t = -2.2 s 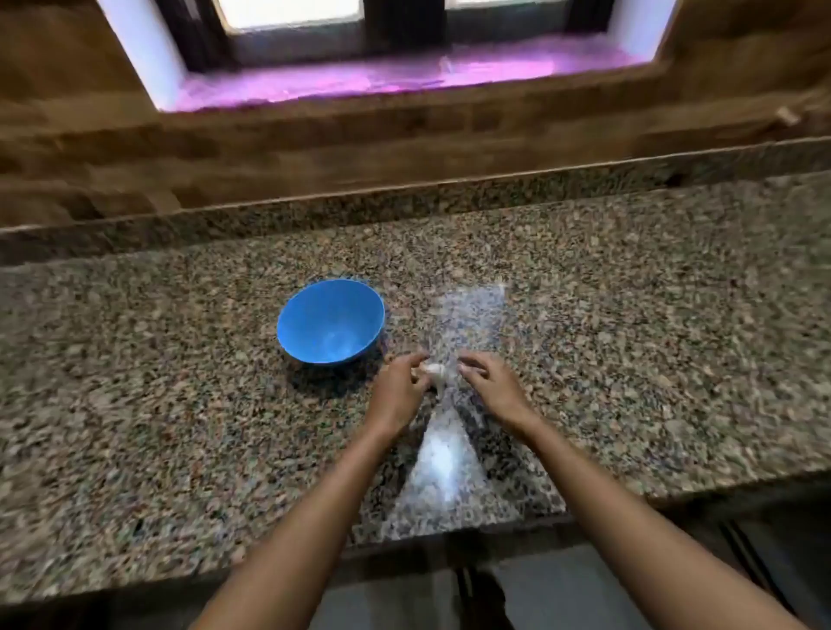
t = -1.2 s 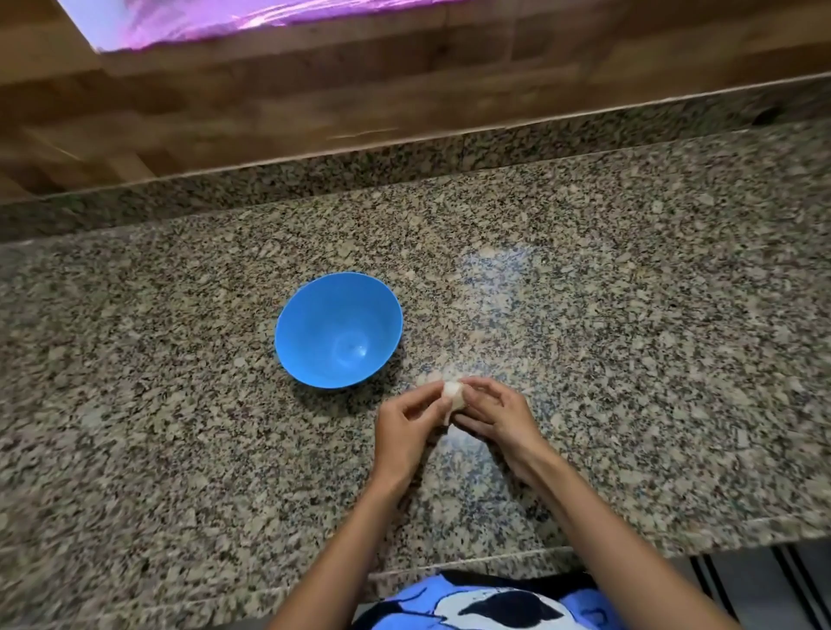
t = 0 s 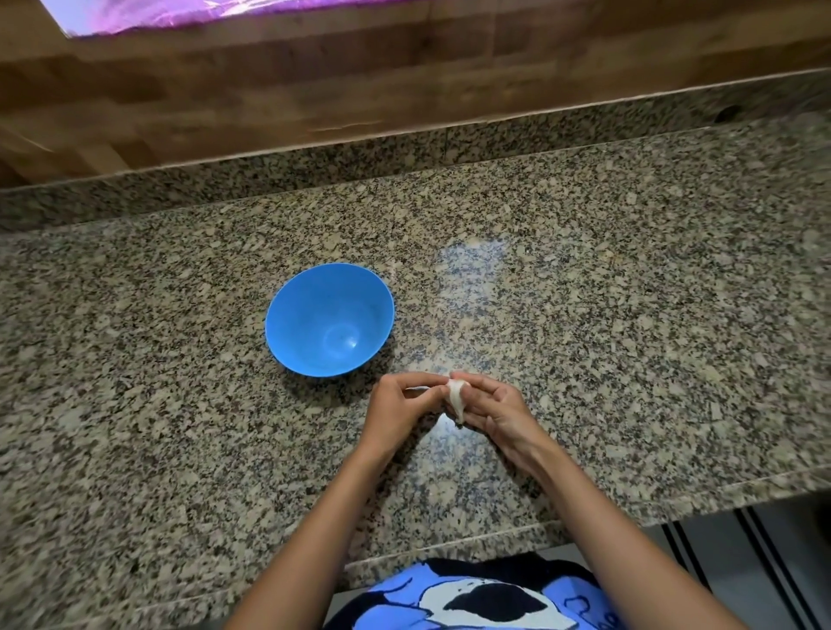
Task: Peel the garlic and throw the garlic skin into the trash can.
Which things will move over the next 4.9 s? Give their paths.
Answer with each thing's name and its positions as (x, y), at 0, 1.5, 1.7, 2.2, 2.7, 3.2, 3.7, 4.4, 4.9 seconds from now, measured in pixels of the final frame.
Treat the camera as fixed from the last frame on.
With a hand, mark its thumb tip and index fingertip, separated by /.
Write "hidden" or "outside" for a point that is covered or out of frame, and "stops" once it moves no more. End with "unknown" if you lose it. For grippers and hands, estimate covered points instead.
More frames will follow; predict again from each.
white garlic bulb: (456, 395) (492, 382) stops
small garlic clove: hidden (415, 390) (409, 390) (411, 392) (413, 395) (415, 398) (421, 404) stops
left hand: (448, 390)/(452, 377) (415, 389)/(415, 382) (411, 391)/(408, 390) (414, 392)/(418, 385) (414, 404)/(411, 403) (411, 408)/(416, 400) (419, 399)/(425, 401) (415, 402)/(417, 402) (412, 401)/(418, 402)
right hand: (457, 388)/(449, 376) (429, 447)/(431, 397) (433, 431)/(444, 389) (436, 435)/(444, 380) (436, 412)/(429, 373) (435, 396)/(425, 375) (429, 399)/(423, 398) (424, 407)/(414, 407) (428, 402)/(417, 413)

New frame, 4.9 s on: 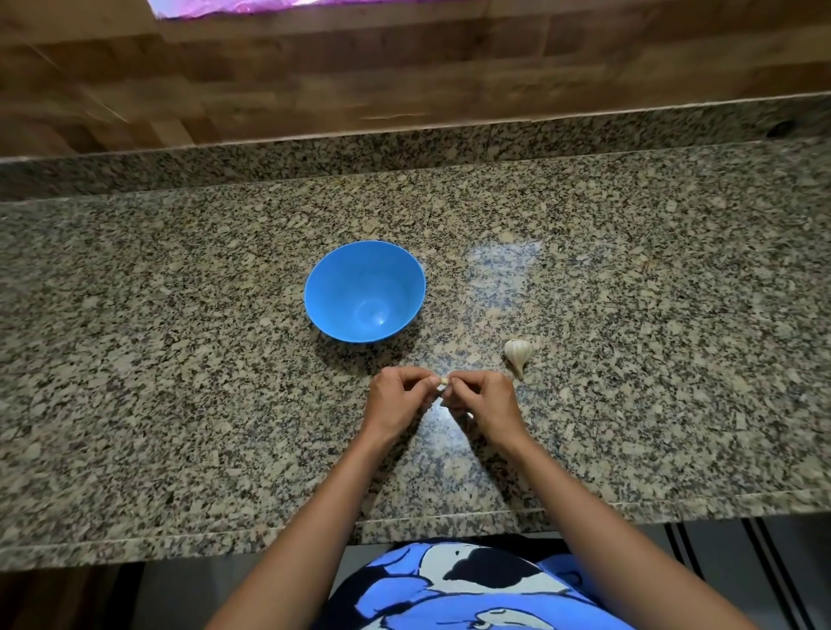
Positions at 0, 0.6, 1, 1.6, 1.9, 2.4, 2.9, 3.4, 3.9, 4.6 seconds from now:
small garlic clove: (443, 383) (443, 381) (433, 374) (438, 375) (436, 378) (434, 377) (437, 389) (417, 383) (399, 378) hidden
papery garlic skin: hidden hidden hidden hidden hidden (449, 379) (445, 389) (475, 387) (505, 399) (365, 482)
left hand: (435, 379)/(441, 381) (439, 383)/(441, 367) (430, 375)/(432, 368) (437, 378)/(441, 368) (432, 371)/(440, 373) (431, 384)/(430, 368) (439, 389)/(429, 352) (390, 380)/(399, 351) (465, 409)/(475, 395) (305, 486)/(299, 478)
right hand: (450, 382)/(439, 391) (453, 382)/(441, 387) (454, 382)/(442, 386) (442, 374)/(439, 371) (441, 379)/(438, 374) (451, 377)/(446, 371) (439, 389)/(436, 380) (478, 386)/(474, 377) (507, 394)/(508, 386) (365, 481)/(358, 467)

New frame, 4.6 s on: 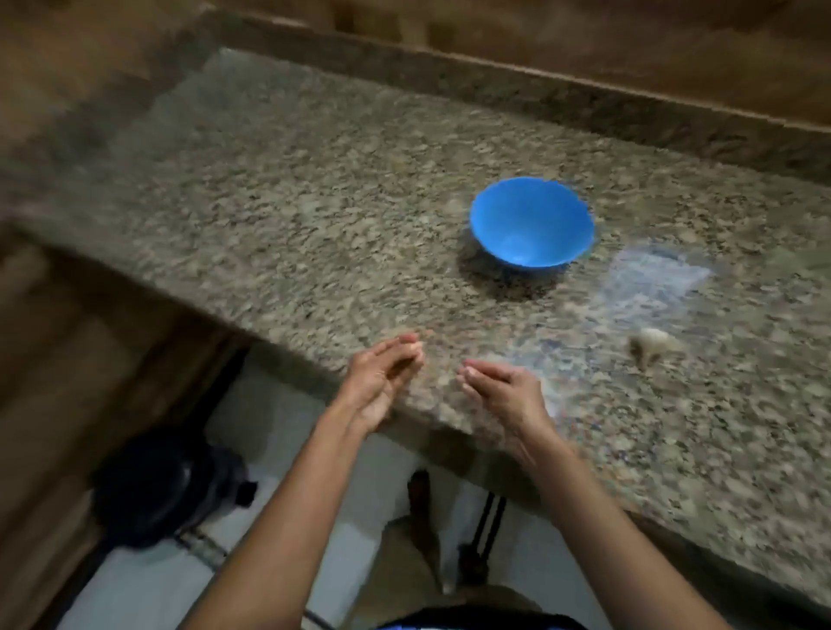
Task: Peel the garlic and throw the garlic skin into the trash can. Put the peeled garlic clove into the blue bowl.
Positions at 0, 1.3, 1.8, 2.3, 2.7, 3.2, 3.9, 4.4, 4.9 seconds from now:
white garlic bulb: (651, 344) (651, 344) (651, 344) (651, 344) (651, 344) (651, 344) (651, 344) (649, 342) (633, 347)
papery garlic skin: (462, 375) (60, 500) (99, 497) hidden hidden hidden hidden hidden hidden
left hand: (416, 351)/(417, 341) outside (78, 531)/(75, 526) (113, 507)/(111, 500) (64, 519)/(67, 508) (172, 366)/(179, 359) (524, 312)/(518, 299) (525, 240)/(529, 235) (628, 346)/(632, 331)
right hand: (464, 374)/(461, 362) (62, 502)/(75, 498) (100, 496)/(108, 492) (120, 487)/(122, 491) (70, 488)/(75, 490) (181, 343)/(167, 348) (679, 368)/(683, 347) (636, 334)/(656, 325) (614, 361)/(637, 338)

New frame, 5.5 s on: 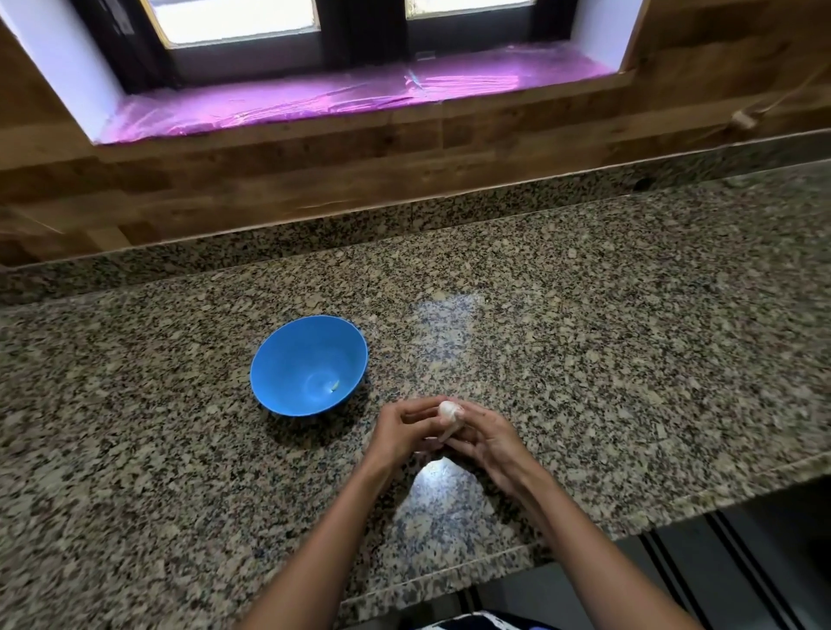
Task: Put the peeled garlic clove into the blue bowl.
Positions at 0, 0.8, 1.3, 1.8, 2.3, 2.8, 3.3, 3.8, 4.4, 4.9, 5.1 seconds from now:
white garlic bulb: (449, 414) (445, 423) (444, 431) (448, 433) (446, 421) (441, 413) (435, 404) stops
small garlic clove: hidden hidden hidden hidden hidden (481, 432) (441, 436) (430, 436) (417, 438) (410, 438) (410, 430)
left hand: (449, 422)/(447, 399) (448, 432)/(446, 409) (445, 439)/(445, 416) (449, 438)/(446, 416) (444, 429)/(439, 406) (456, 404)/(454, 379) (431, 434)/(428, 421) (414, 462)/(411, 462) (413, 439)/(412, 435) (408, 441)/(413, 452) (405, 426)/(406, 425)
right hand: (454, 412)/(441, 401) (449, 419)/(437, 415) (445, 418)/(433, 420) (449, 422)/(432, 424) (454, 418)/(439, 415) (483, 428)/(469, 415) (451, 436)/(442, 427) (425, 477)/(450, 413) (419, 443)/(412, 439) (411, 435)/(418, 440) (408, 430)/(403, 442)

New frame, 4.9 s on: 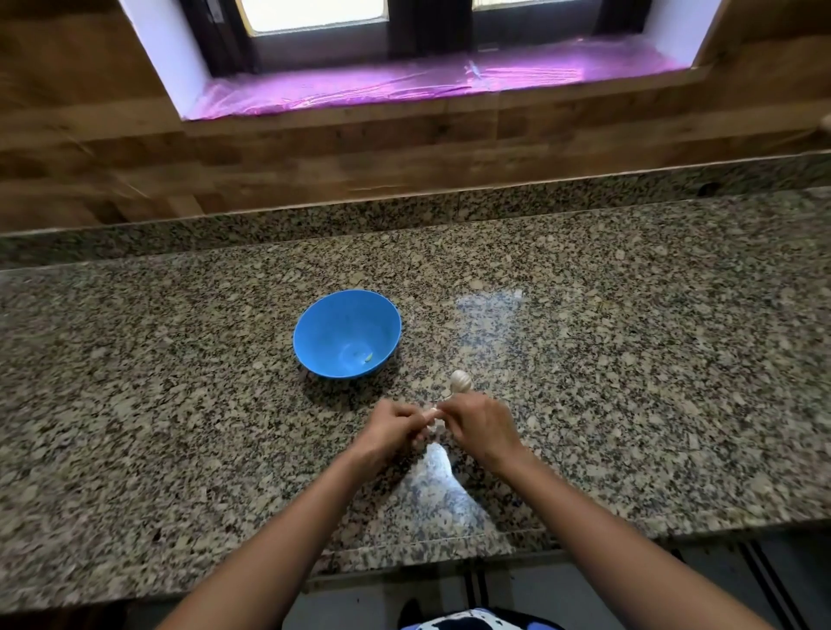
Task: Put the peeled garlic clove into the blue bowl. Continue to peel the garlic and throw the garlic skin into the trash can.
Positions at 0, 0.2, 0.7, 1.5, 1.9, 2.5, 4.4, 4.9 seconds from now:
papery garlic skin: hidden hidden hidden (450, 436) (443, 440) (470, 435) outside outside
left hand: (431, 414)/(434, 425) (429, 399)/(430, 398) (421, 398)/(424, 412) (415, 418)/(419, 420) (438, 428)/(437, 414) (404, 415)/(401, 399) outside outside
right hand: (434, 409)/(440, 415) (432, 403)/(426, 413) (434, 407)/(432, 422) (445, 420)/(442, 426) (441, 424)/(433, 436) (466, 430)/(466, 437) outside outside

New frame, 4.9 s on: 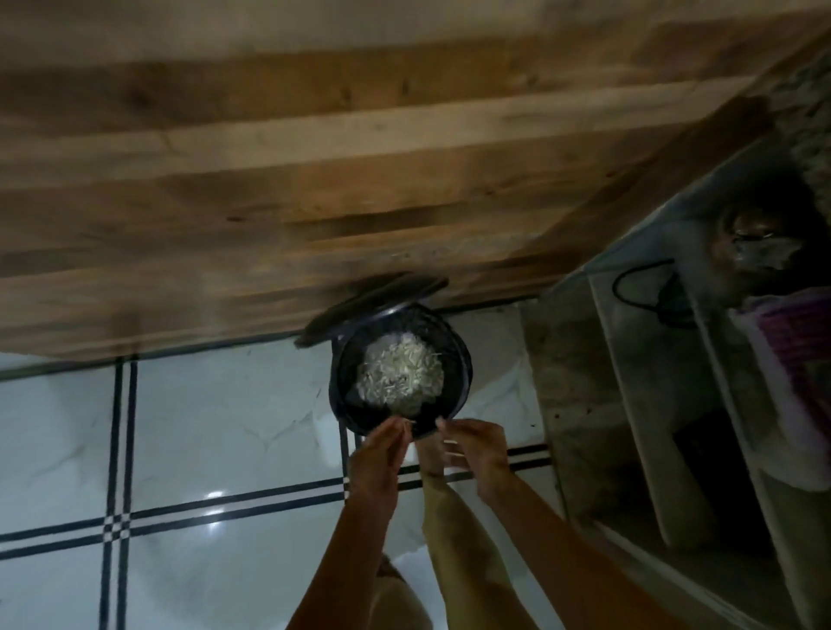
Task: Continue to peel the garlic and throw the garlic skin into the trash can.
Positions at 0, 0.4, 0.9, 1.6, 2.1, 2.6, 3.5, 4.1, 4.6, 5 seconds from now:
left hand: (400, 435)/(404, 424) (384, 411)/(384, 399) (582, 590)/(615, 600) outside unknown
right hand: (434, 430)/(439, 437) (407, 391)/(423, 399) outside unknown

